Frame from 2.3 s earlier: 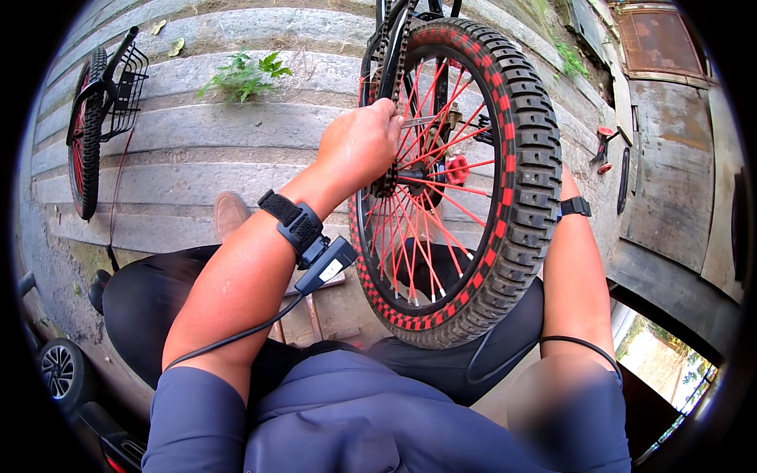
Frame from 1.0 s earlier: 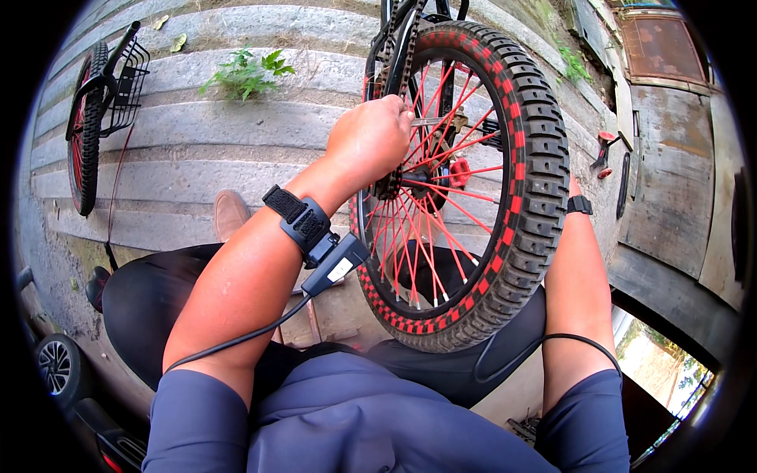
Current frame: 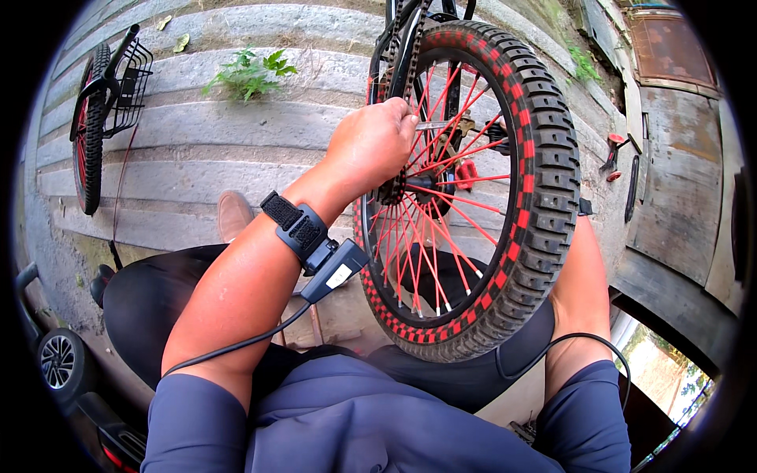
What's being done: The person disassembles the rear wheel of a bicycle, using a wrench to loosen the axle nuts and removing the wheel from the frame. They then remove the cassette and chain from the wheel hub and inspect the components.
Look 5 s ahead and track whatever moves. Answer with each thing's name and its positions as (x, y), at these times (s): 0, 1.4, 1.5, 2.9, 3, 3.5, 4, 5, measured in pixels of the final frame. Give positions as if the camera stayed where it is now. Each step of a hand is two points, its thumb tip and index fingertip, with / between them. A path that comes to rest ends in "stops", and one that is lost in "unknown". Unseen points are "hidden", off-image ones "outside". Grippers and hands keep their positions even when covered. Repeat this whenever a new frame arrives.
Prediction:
black folding multi-tool: hidden (502, 137) (502, 139) (501, 158) (502, 157) (484, 140) (495, 117) (503, 135)

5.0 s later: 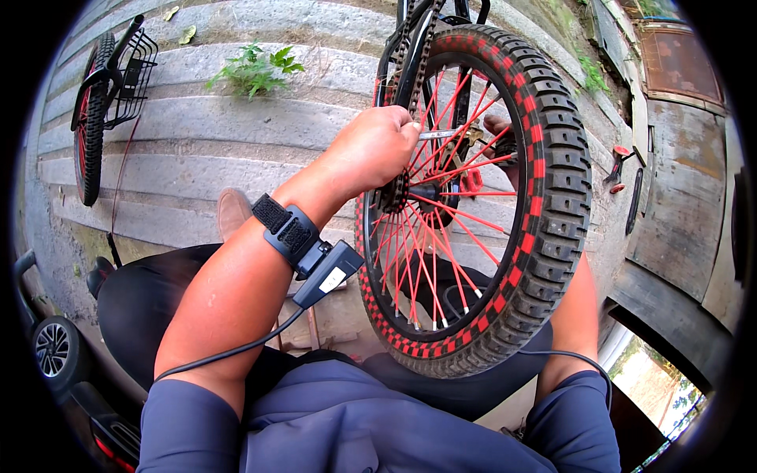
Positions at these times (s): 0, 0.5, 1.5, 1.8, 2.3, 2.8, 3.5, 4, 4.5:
black folding multi-tool: (503, 142) (483, 160) (491, 129) (492, 119) hidden hidden hidden hidden hidden
right hand: (512, 125)/(497, 116) (507, 152)/(484, 148) (495, 131)/(488, 126) (491, 127)/(486, 122) (483, 137)/(480, 136) (483, 138)/(482, 138) (483, 136)/(479, 139) (482, 133)/(475, 136) (490, 135)/(481, 135)

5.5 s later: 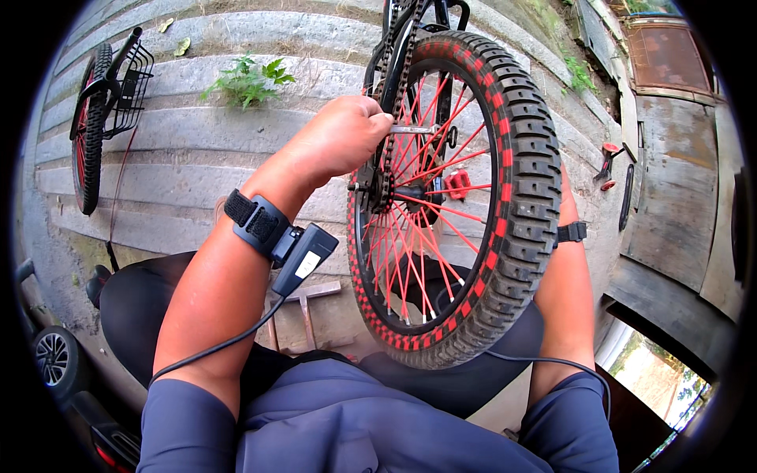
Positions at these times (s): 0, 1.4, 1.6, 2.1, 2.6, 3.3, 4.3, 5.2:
black bicycle with red-spoked rear wheel: (438, 175) (447, 209) (426, 211) (311, 171) (269, 156) (263, 146) (257, 147) (237, 163)
silver open-end wrench: (408, 130) (414, 181) (392, 170) (177, 117) (113, 163) (126, 153) (115, 158) (129, 127)
small metal bolt and nut: hidden (611, 132) (587, 121) (600, 116) (593, 111) (588, 117) (484, 133) (355, 143)
left hand: (389, 117)/(379, 136) (420, 231)/(429, 207) (408, 210)/(416, 201) (186, 156)/(220, 157) (134, 167)/(149, 165) (126, 163)/(138, 164) (126, 160)/(142, 160) (134, 146)/(153, 155)
right hand: (526, 135)/(507, 120) (632, 148)/(609, 137) (620, 140)/(593, 127) (627, 134)/(601, 113) (611, 125)/(595, 111) (608, 127)/(596, 116) (498, 114)/(478, 100) (356, 141)/(360, 143)

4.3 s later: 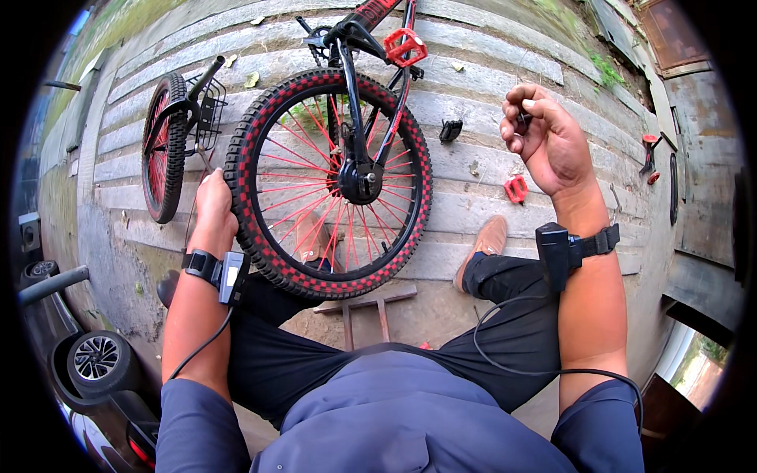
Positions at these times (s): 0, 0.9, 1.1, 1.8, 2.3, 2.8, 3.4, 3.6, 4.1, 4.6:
black bicycle with red-spoked rear wheel: (341, 160) (333, 162) (331, 164) (336, 161) (340, 162) (343, 161) (356, 157) (365, 154) (415, 153) (462, 158)
silver open-end wrench: (207, 163) (234, 129) (240, 124) (247, 124) (256, 125) (262, 125) (284, 94) (300, 85) (377, 78) (421, 85)
small metal bolt and nut: (522, 119) (430, 139) (405, 170) hidden hidden hidden hidden hidden hidden hidden
left hand: (218, 165)/(234, 167) (240, 144)/(256, 154) (257, 145)/(265, 153) (285, 162)/(279, 149) (297, 173)/(290, 157) (308, 169)/(300, 159) (335, 128)/(326, 126) (353, 116)/(339, 117) (403, 90)/(423, 104) (428, 101)/(443, 111)
right hand: (529, 104)/(513, 96) (431, 136)/(433, 140) (407, 168)/(412, 167) (389, 198)/(406, 175) (394, 195)/(412, 182) (398, 123)/(412, 140) (407, 121)/(407, 146) (413, 123)/(412, 146) (454, 107)/(433, 120) (486, 121)/(452, 123)

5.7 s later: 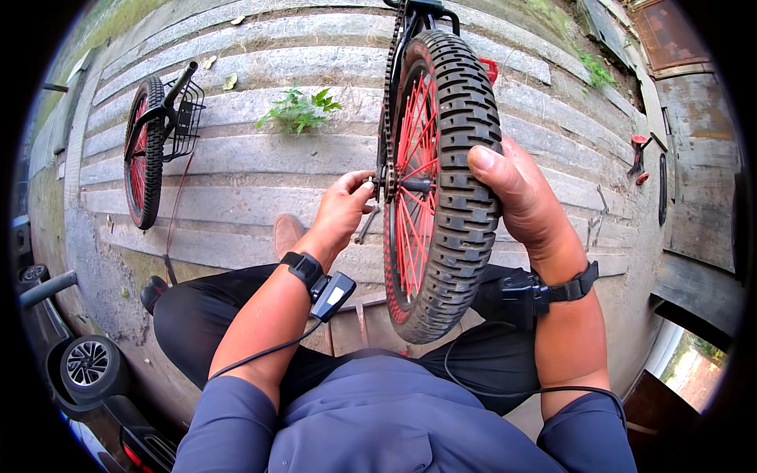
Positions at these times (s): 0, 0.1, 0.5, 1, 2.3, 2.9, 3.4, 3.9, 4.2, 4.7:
black bicycle with red-spoked rear wheel: (433, 166) (433, 165) (433, 163) (431, 159) (443, 167) (444, 166) (446, 160) (447, 157) (451, 157) (456, 155)
left hand: (373, 181)/(374, 173) (374, 181)/(374, 174) (387, 159)/(374, 155) (397, 156)/(377, 160) (388, 201)/(371, 187) (372, 201)/(360, 196) (386, 183)/(392, 180) (399, 177)/(403, 173) (404, 182)/(408, 174) (409, 185)/(415, 174)
right hand: (474, 147)/(445, 141) (477, 147)/(447, 140) (478, 147)/(448, 140) (473, 150)/(447, 137) (489, 141)/(448, 131) (502, 136)/(458, 135) (521, 127)/(482, 128) (538, 134)/(492, 133) (554, 141)/(506, 140) (567, 149)/(512, 134)

